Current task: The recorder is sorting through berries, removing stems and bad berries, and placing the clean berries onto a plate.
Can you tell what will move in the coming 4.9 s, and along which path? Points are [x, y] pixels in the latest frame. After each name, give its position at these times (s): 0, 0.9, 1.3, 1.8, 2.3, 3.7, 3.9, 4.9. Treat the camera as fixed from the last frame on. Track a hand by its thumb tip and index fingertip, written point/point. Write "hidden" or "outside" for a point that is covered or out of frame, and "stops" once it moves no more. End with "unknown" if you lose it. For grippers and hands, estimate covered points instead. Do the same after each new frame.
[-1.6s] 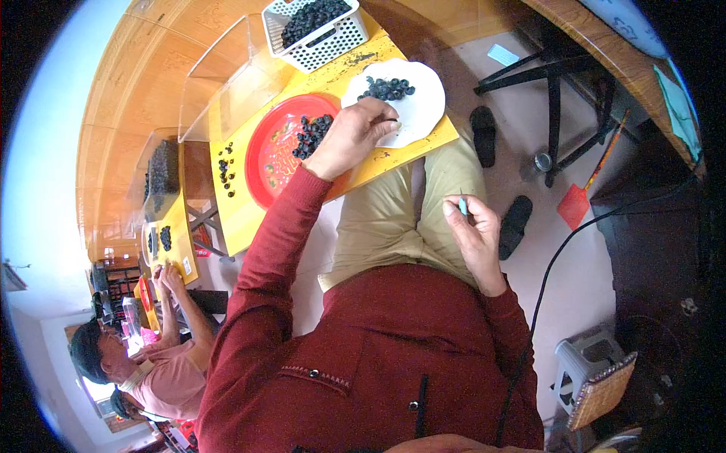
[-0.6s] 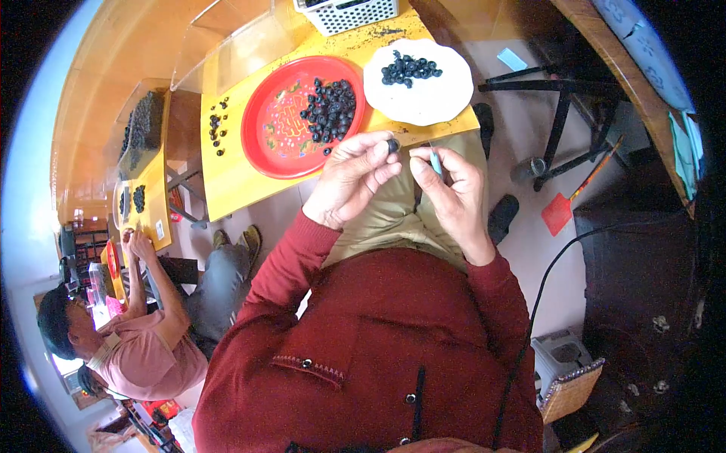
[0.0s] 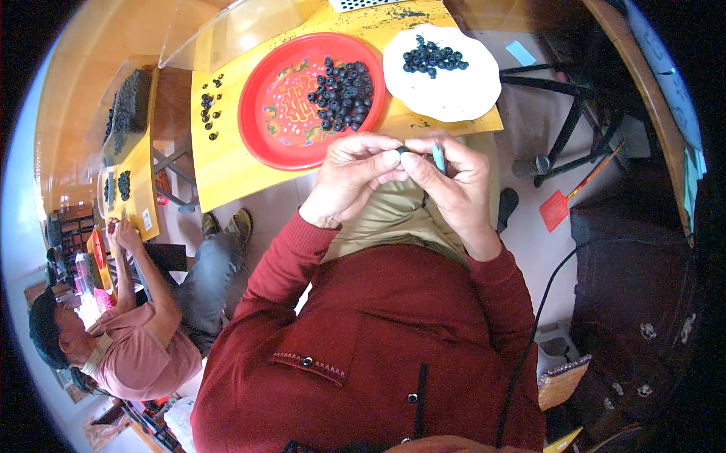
small teal-handled knife: [438, 156] [405, 155] [409, 162] [416, 158] [430, 165] [383, 78] [366, 95] [341, 111]
dark round berry: [403, 152] [389, 148] [391, 150] [388, 161] [394, 156] hidden hidden hidden
left hand: [384, 155]/[393, 140] [376, 151]/[381, 136] [377, 153]/[383, 138] [380, 164]/[384, 151] [385, 160]/[387, 151] [367, 158]/[373, 150] [370, 162]/[370, 152] [391, 179]/[388, 171]
right hand: [409, 158]/[408, 148] [402, 165]/[401, 139] [408, 171]/[404, 145] [423, 167]/[416, 149] [427, 173]/[423, 146] [363, 89]/[370, 70] [359, 109]/[363, 82] [347, 128]/[344, 103]

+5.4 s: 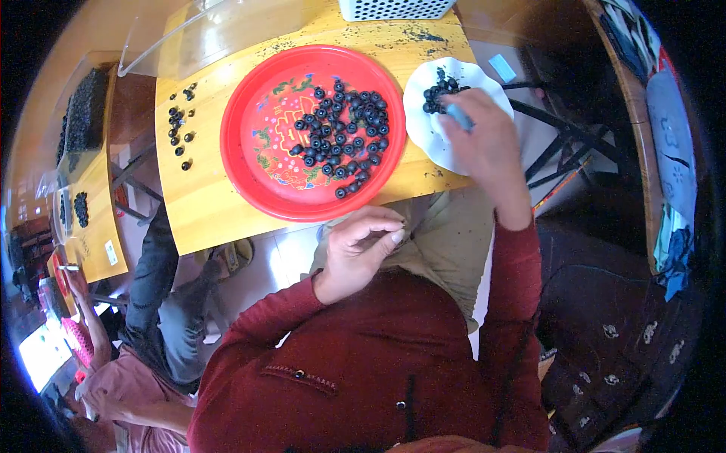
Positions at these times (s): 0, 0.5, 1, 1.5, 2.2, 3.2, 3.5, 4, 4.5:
small teal-handled knife: [458, 116] [469, 102] [490, 147] [481, 227] [490, 225] [488, 248] [494, 249] [503, 253] [497, 257]
dark round berry: hidden hidden [465, 137] [452, 214] [456, 216] [467, 222] [472, 223] [482, 234] [479, 235]
left hand: [399, 236]/[401, 228] [404, 240]/[405, 231] [415, 234]/[418, 219] [436, 210]/[447, 195] [443, 215]/[452, 206] [457, 222]/[467, 215] [463, 221]/[473, 214] [473, 234]/[482, 226] [470, 235]/[480, 225]
right hand: [447, 120]/[445, 102] [461, 108]/[468, 92] [466, 149]/[476, 132] [453, 229]/[462, 207] [472, 235]/[466, 206] [481, 258]/[491, 227] [488, 258]/[498, 228] [499, 264]/[503, 232] [491, 267]/[501, 237]

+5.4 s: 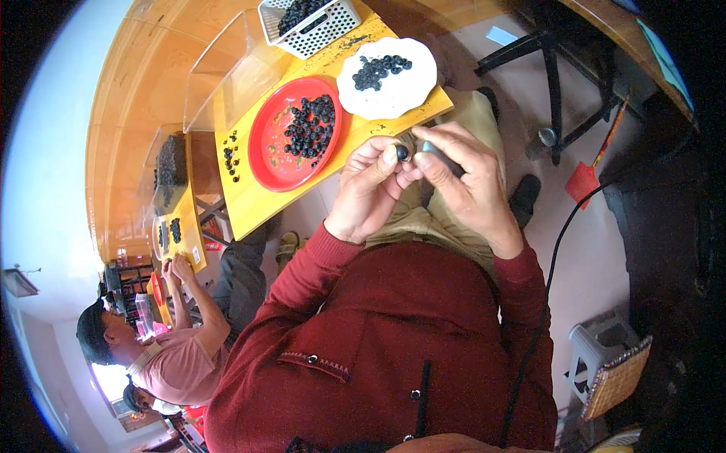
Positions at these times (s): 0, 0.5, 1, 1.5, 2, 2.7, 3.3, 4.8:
small teal-handled knife: [429, 149] [428, 144] [437, 158] [449, 170] [456, 171] [448, 162] [374, 132] [360, 139]
dark round berry: hidden hidden hidden hidden [382, 89] [364, 95] [345, 129] [349, 133]
left hand: [387, 153]/[396, 146] [383, 158]/[393, 153] [313, 129]/[310, 123] [364, 98]/[362, 85] [379, 93]/[385, 87] [352, 93]/[365, 84] [329, 130]/[341, 124] [336, 134]/[348, 129]
right hand: [423, 156]/[422, 130] [409, 147]/[408, 155] [420, 162]/[418, 160] [434, 172]/[432, 170] [441, 173]/[438, 171] [432, 164]/[430, 163] [353, 138]/[360, 120] [355, 147]/[357, 121]

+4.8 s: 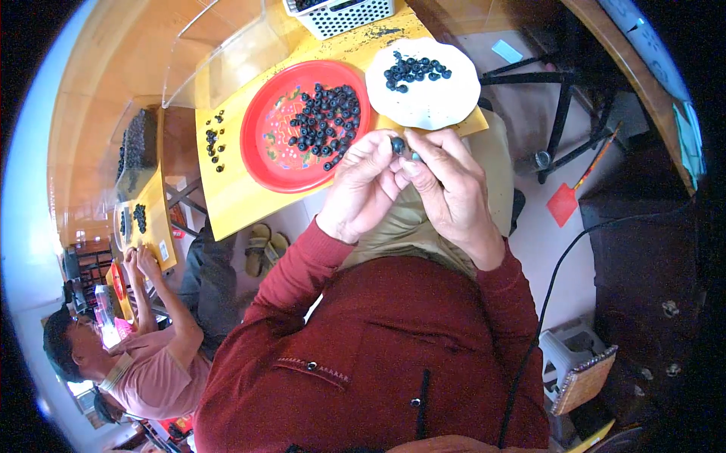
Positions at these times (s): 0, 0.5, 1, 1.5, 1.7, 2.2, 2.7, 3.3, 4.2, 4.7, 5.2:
small teal-handled knife: [415, 156] [435, 147] [445, 165] [468, 154] [473, 164] [487, 177] [487, 174] [469, 158] [418, 152] [431, 158] [447, 158]
dark round berry: [397, 145] [403, 154] [411, 156] [369, 129] [319, 106] hidden hidden hidden hidden hidden hidden
dark round berry: hidden hidden hidden hidden hidden [400, 87] [416, 93] [404, 115] [398, 142] [410, 149] [416, 159]
left hand: [381, 143]/[395, 140] [386, 148]/[399, 145] [394, 150]/[411, 147] [359, 129]/[363, 123] [322, 107]/[319, 101] [400, 93]/[400, 83] [416, 102]/[418, 92] [391, 121]/[397, 106] [386, 144]/[391, 132] [397, 151]/[402, 137] [404, 161]/[406, 149]
right hand: [409, 166]/[412, 133] [432, 156]/[432, 131] [424, 167]/[428, 145] [456, 157]/[452, 143] [463, 167]/[461, 152] [480, 176]/[474, 162] [480, 175]/[472, 163] [458, 160]/[452, 147] [413, 159]/[413, 139] [427, 165]/[427, 146] [442, 164]/[439, 143]

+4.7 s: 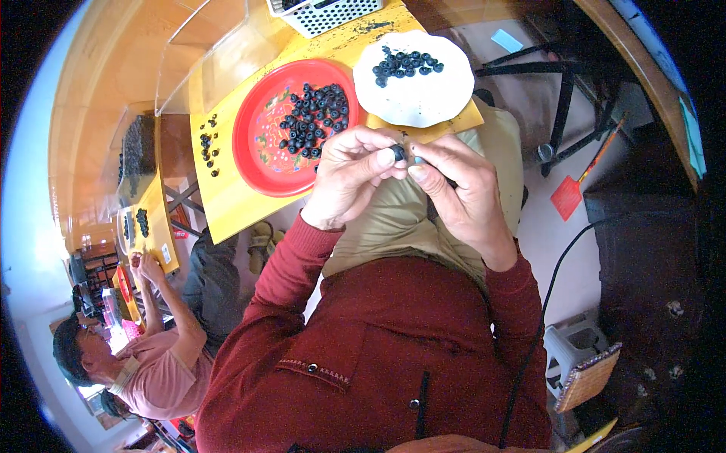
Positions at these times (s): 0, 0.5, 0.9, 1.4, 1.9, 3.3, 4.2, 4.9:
small teal-handled knife: [419, 161] [435, 160] [434, 182] [447, 172] [459, 182] [484, 186] [486, 193] [461, 181]
dark round berry: [397, 152] [403, 162] [403, 184] hidden hidden hidden hidden hidden
dark round berry: hidden hidden hidden hidden hidden hidden [389, 107] [369, 154]
left hand: [384, 154]/[388, 140] [390, 164]/[392, 151] [404, 196]/[394, 185] [321, 141]/[318, 136] [363, 103]/[361, 91] [396, 90]/[391, 82] [386, 115]/[390, 99] [358, 160]/[361, 143]
right hand: [414, 168]/[415, 148] [429, 168]/[427, 144] [414, 185]/[409, 178] [434, 173]/[426, 175] [446, 183]/[439, 179] [470, 186]/[463, 181] [472, 192]/[464, 185] [448, 183]/[439, 179]

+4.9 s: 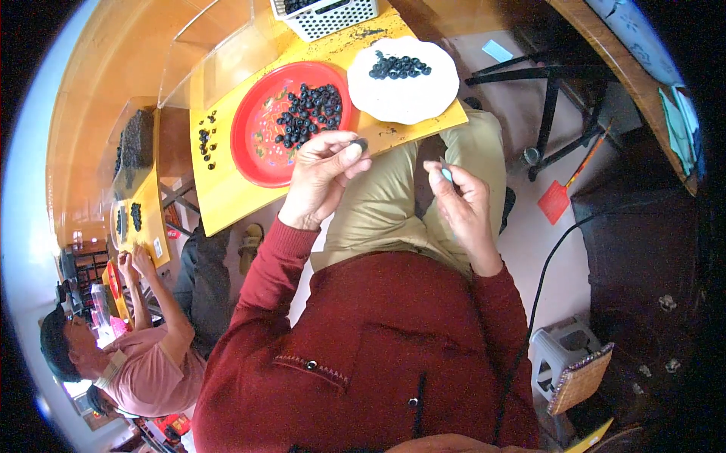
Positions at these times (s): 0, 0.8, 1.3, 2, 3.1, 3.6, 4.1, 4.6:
small teal-handled knife: [446, 173] [377, 159] [378, 161] [402, 162] [437, 167] [449, 177] [452, 181] [460, 190]
dark round berry: [360, 145] [359, 149] [362, 152] [378, 163] hidden hidden hidden hidden
left hand: [349, 150]/[352, 136] [344, 150]/[356, 142] [347, 153]/[358, 144] [362, 162]/[374, 151] [311, 128]/[308, 118] [367, 82]/[362, 65] [386, 75]/[390, 66] [394, 77]/[398, 70]
right hand: [433, 174]/[425, 172] [368, 165]/[372, 145] [371, 170]/[372, 148] [381, 164]/[383, 156] [420, 167]/[414, 164] [434, 176]/[429, 173] [437, 182]/[433, 177] [447, 188]/[442, 185]

